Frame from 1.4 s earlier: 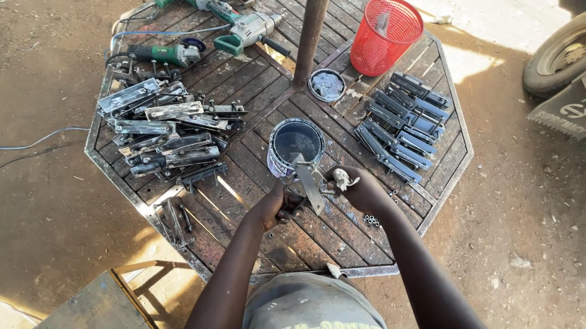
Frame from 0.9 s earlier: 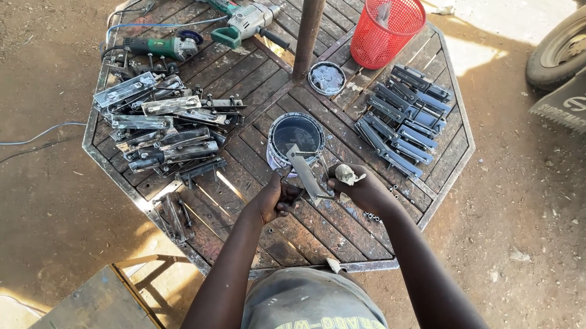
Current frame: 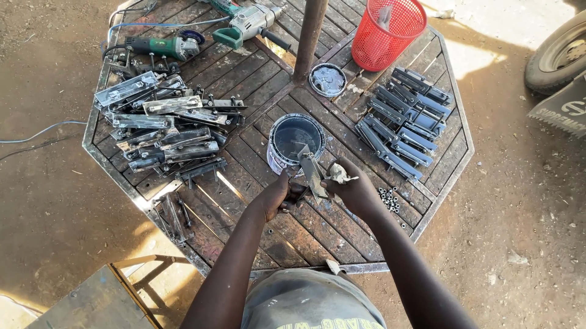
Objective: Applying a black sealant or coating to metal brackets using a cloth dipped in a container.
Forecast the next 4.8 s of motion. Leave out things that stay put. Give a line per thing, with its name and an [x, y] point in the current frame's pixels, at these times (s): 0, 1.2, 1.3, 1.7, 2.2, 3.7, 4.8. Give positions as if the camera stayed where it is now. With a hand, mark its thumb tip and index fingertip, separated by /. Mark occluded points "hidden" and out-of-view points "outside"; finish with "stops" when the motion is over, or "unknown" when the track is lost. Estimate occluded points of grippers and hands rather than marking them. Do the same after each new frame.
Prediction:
grey painted metal bracket: [310, 173] [359, 176] [366, 173] [389, 140] [363, 92] [365, 107] [365, 107]
paintbrush with white rag: [339, 174] [384, 177] [387, 176] [404, 144] hidden [276, 193] [289, 202]
scuffed metal bracket with holes: [175, 218] [175, 218] [175, 218] [175, 218] [175, 218] [178, 213] [244, 198]
left hand: [289, 166]/[303, 193] [345, 170]/[353, 196] [346, 181]/[350, 198] [339, 195]/[347, 202] [325, 189]/[333, 203] [184, 215]/[169, 222] [251, 205]/[240, 202]
right hand: [322, 183]/[326, 175] [376, 189]/[375, 172] [380, 190]/[379, 172] [400, 151]/[402, 138] [369, 100]/[378, 98] [262, 199]/[262, 197] [273, 203]/[275, 201]

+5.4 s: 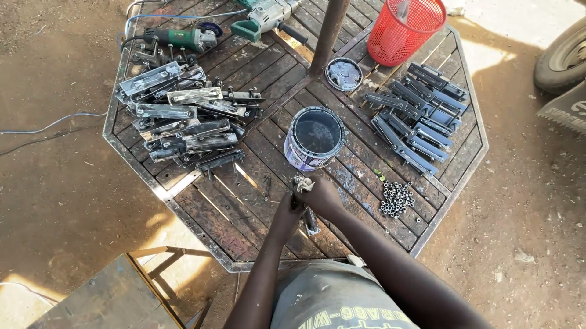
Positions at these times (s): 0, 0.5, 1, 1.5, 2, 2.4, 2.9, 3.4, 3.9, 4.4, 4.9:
paintbrush with white rag: [304, 190] [303, 192] [315, 191] [323, 192] [326, 192] [331, 190] [350, 188] [336, 121] [314, 119] [348, 118] [359, 123]
scuffed metal bracket with holes: [295, 201] [285, 195] [288, 194] [304, 182] [311, 173] [312, 174] [284, 168] [267, 171] [259, 171] [259, 155] [264, 163]
left hand: [308, 202]/[303, 198] [280, 201]/[282, 200] [281, 185]/[284, 188] [286, 193]/[291, 194] [296, 185]/[299, 197] [293, 181]/[298, 193] [267, 179]/[270, 188] [251, 171]/[257, 180] [249, 175]/[257, 182] [248, 163]/[256, 175] [242, 175]/[248, 175]
right hand: [293, 197]/[303, 186] [295, 197]/[293, 188] [294, 189]/[292, 179] [319, 170]/[316, 170] [322, 169]/[318, 176] [323, 173]/[320, 175] [345, 175]/[343, 180] [326, 120]/[336, 124] [310, 123]/[315, 124] [342, 106]/[344, 113] [362, 116]/[352, 119]

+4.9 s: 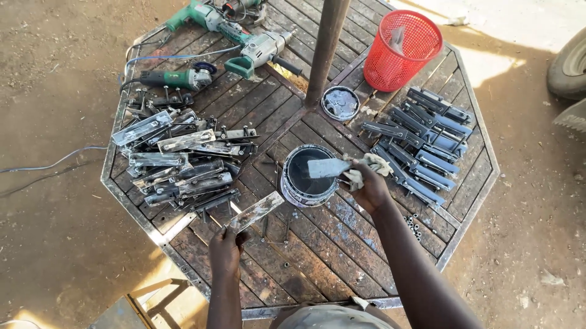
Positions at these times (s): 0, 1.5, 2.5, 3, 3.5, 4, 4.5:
paintbrush with white rag: [353, 168] [344, 164] [331, 155] [338, 150] [367, 149] [374, 150] [349, 159]
scuffed metal bracket with holes: [256, 211] [295, 184] [285, 173] [289, 170] [294, 171] [292, 169] [299, 174]
left hand: [232, 228]/[239, 226] [278, 188]/[281, 186] [273, 180]/[279, 177] [269, 176]/[273, 171] [270, 178]/[278, 179] [263, 179]/[260, 176] [280, 182]/[279, 176]
right hand: [355, 162]/[345, 164] [333, 163]/[333, 158] [317, 155]/[316, 150] [319, 148]/[322, 144] [350, 146]/[353, 146] [362, 146]/[366, 147] [328, 158]/[333, 153]

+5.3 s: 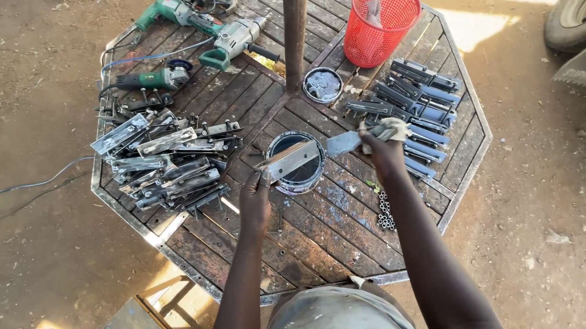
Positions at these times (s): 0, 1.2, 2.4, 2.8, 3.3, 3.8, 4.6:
paintbrush with white rag: [373, 134] [348, 131] [349, 125] [362, 126] [342, 136] [362, 129] [376, 127]
scuffed metal bracket with holes: [291, 161] [291, 169] [304, 169] [298, 167] [301, 169] [294, 165] [297, 163]
left hand: [267, 175]/[271, 167] [273, 182]/[279, 181] [282, 179]/[288, 179] [276, 180]/[282, 181] [285, 177]/[290, 174] [275, 176]/[282, 178] [273, 175]/[279, 176]
right hand: [360, 132]/[368, 133] [333, 135]/[338, 136] [335, 120]/[340, 128] [346, 124]/[348, 130] [323, 137]/[324, 134] [348, 128]/[351, 132] [364, 125]/[367, 131]

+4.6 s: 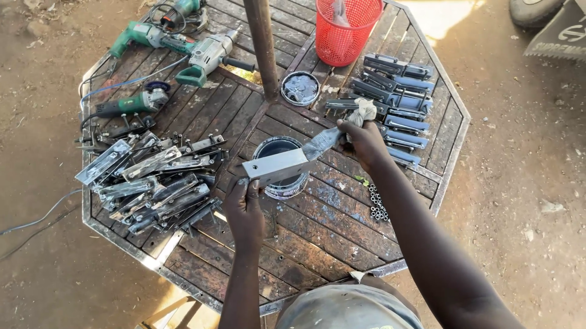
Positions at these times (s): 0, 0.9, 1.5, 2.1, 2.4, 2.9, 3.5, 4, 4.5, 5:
paintbrush with white rag: [349, 122] [377, 120] [399, 125] [397, 131] [383, 146] [412, 131] [334, 202] [343, 201] [345, 187] [300, 147]
scuffed metal bracket with holes: [276, 166] [311, 174] [323, 183] [332, 188] [331, 184] [319, 188] [334, 184] [344, 214] [336, 209] [289, 272]
left hand: [253, 181]/[260, 181] [291, 187]/[295, 187] [301, 210]/[302, 204] [307, 206]/[309, 207] [315, 197]/[318, 194] [302, 210]/[302, 208] [320, 202]/[323, 200] [336, 211]/[331, 204] [330, 213]/[329, 213] [282, 282]/[288, 295]
right hand: [337, 121]/[342, 126] [363, 121]/[366, 124] [389, 130]/[389, 133] [388, 135]/[388, 133] [373, 152]/[369, 150] [404, 132]/[401, 132] [340, 207]/[338, 197] [348, 202]/[347, 196] [354, 190]/[345, 179] [301, 158]/[302, 148]

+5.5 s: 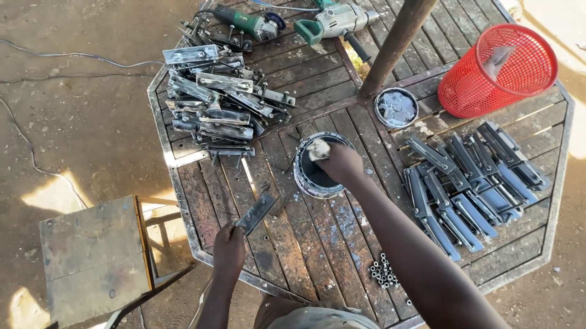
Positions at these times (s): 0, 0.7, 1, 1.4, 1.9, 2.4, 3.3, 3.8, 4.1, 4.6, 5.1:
paintbrush with white rag: [318, 151] [379, 168] [393, 167] [404, 166] [374, 169] [387, 165] [417, 170] [454, 164] [476, 164] [471, 182] [489, 186]
scuffed metal bracket with holes: [255, 214] [319, 186] [318, 194] [322, 184] [339, 186] [344, 183] [357, 181] [368, 185] [373, 189] [376, 189] [378, 192]
left hand: [238, 230]/[246, 236] [293, 196]/[297, 205] [300, 195]/[300, 201] [297, 205]/[303, 200] [315, 198]/[315, 213] [321, 200]/[317, 213] [327, 190]/[323, 204] [333, 191]/[330, 206] [334, 194]/[331, 206] [343, 195]/[338, 207] [344, 196]/[339, 207]
right hand: [314, 158]/[325, 157] [372, 167]/[369, 169] [387, 171]/[383, 169] [395, 168]/[393, 165] [362, 174]/[361, 176] [375, 169]/[374, 171] [408, 174]/[402, 172] [446, 159]/[441, 159] [473, 158]/[465, 161] [464, 180]/[460, 173] [486, 181]/[483, 176]

